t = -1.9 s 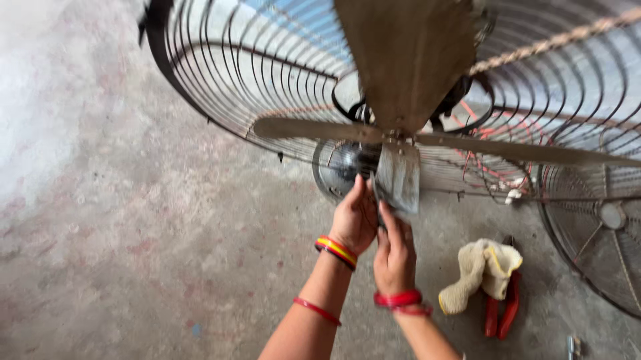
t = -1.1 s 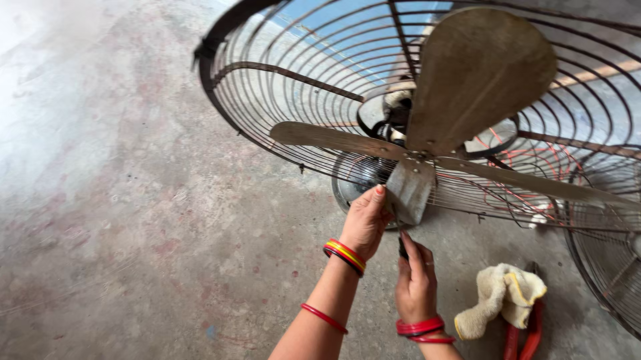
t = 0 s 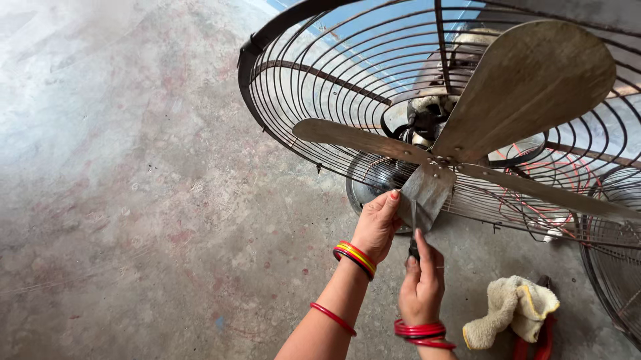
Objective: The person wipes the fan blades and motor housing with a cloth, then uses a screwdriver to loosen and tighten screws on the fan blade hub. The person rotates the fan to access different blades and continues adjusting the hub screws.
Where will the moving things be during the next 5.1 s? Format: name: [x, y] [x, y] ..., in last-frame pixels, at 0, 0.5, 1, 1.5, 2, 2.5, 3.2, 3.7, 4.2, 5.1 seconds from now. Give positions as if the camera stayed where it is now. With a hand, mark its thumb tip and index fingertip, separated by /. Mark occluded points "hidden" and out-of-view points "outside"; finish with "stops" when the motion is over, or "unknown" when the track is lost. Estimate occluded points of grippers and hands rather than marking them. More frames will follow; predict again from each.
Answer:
black-handled screwdriver: [414, 236] [414, 226] [410, 233] [423, 221] [436, 231] [441, 214] [431, 235] [428, 253] [413, 236] [414, 252]
left hand: [393, 190]/[406, 199] [390, 187]/[404, 194] [391, 188]/[403, 195] [393, 192]/[405, 201] [386, 171]/[402, 179] [402, 185]/[404, 199] [391, 210]/[394, 199] [376, 200]/[389, 209] [374, 208]/[389, 216] [394, 224]/[399, 207]
right hand: [413, 251]/[418, 224] [411, 250]/[418, 224] [406, 256]/[415, 229] [418, 244]/[426, 217] [433, 243]/[442, 220] [418, 210]/[424, 217] [412, 229]/[413, 231] [424, 256]/[429, 242] [412, 247]/[415, 233] [409, 250]/[418, 246]

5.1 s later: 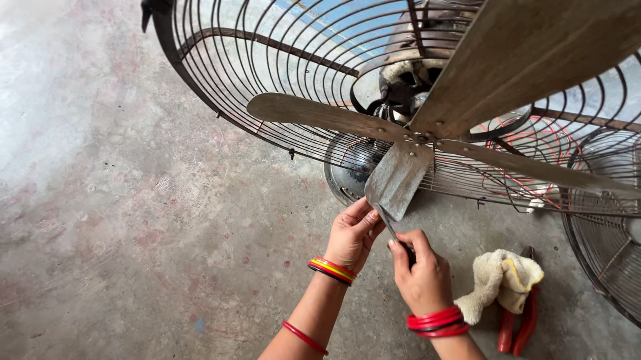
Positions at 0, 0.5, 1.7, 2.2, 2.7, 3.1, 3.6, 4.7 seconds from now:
black-handled screwdriver: [397, 238] [392, 234] [397, 221] [419, 212] [411, 231] [403, 234] [427, 223] [441, 218]
four-bladed metal fan: [418, 139] [420, 132] [424, 138] [419, 134] [413, 134] [413, 134] [414, 143] [404, 141]
left hand: [375, 211]/[380, 192] [372, 210]/[373, 192] [373, 209]/[375, 192] [372, 210]/[375, 196] [374, 226]/[371, 199] [386, 225]/[385, 210] [405, 192]/[384, 164] [399, 185]/[394, 183]
right hand: [392, 237]/[401, 232] [390, 238]/[397, 234] [404, 227]/[403, 217] [421, 232]/[420, 223] [413, 239]/[417, 226] [403, 244]/[405, 229] [423, 225]/[427, 206] [444, 229]/[447, 210]

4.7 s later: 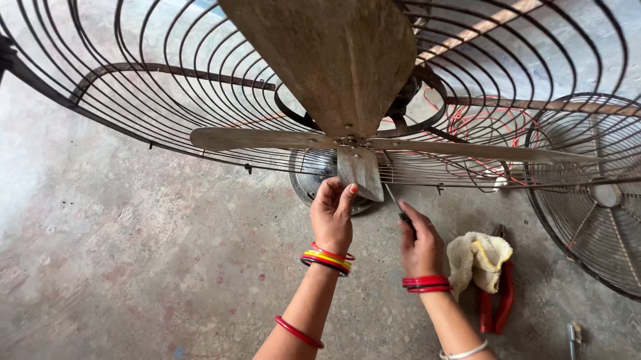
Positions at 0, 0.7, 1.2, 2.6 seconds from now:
black-handled screwdriver: [401, 211] [421, 215] [434, 239] hidden
four-bladed metal fan: [350, 142] [338, 151] [340, 147] [335, 127]
cream cloth with yellow trim: [476, 261] [476, 261] [476, 261] [323, 199]
left hand: [352, 185]/[348, 184] [373, 202]/[370, 190] [422, 237]/[413, 222] [298, 207]/[277, 185]
right hand: [405, 221]/[405, 203] [416, 220]/[422, 203] [430, 252]/[435, 237] [397, 188]/[424, 156]

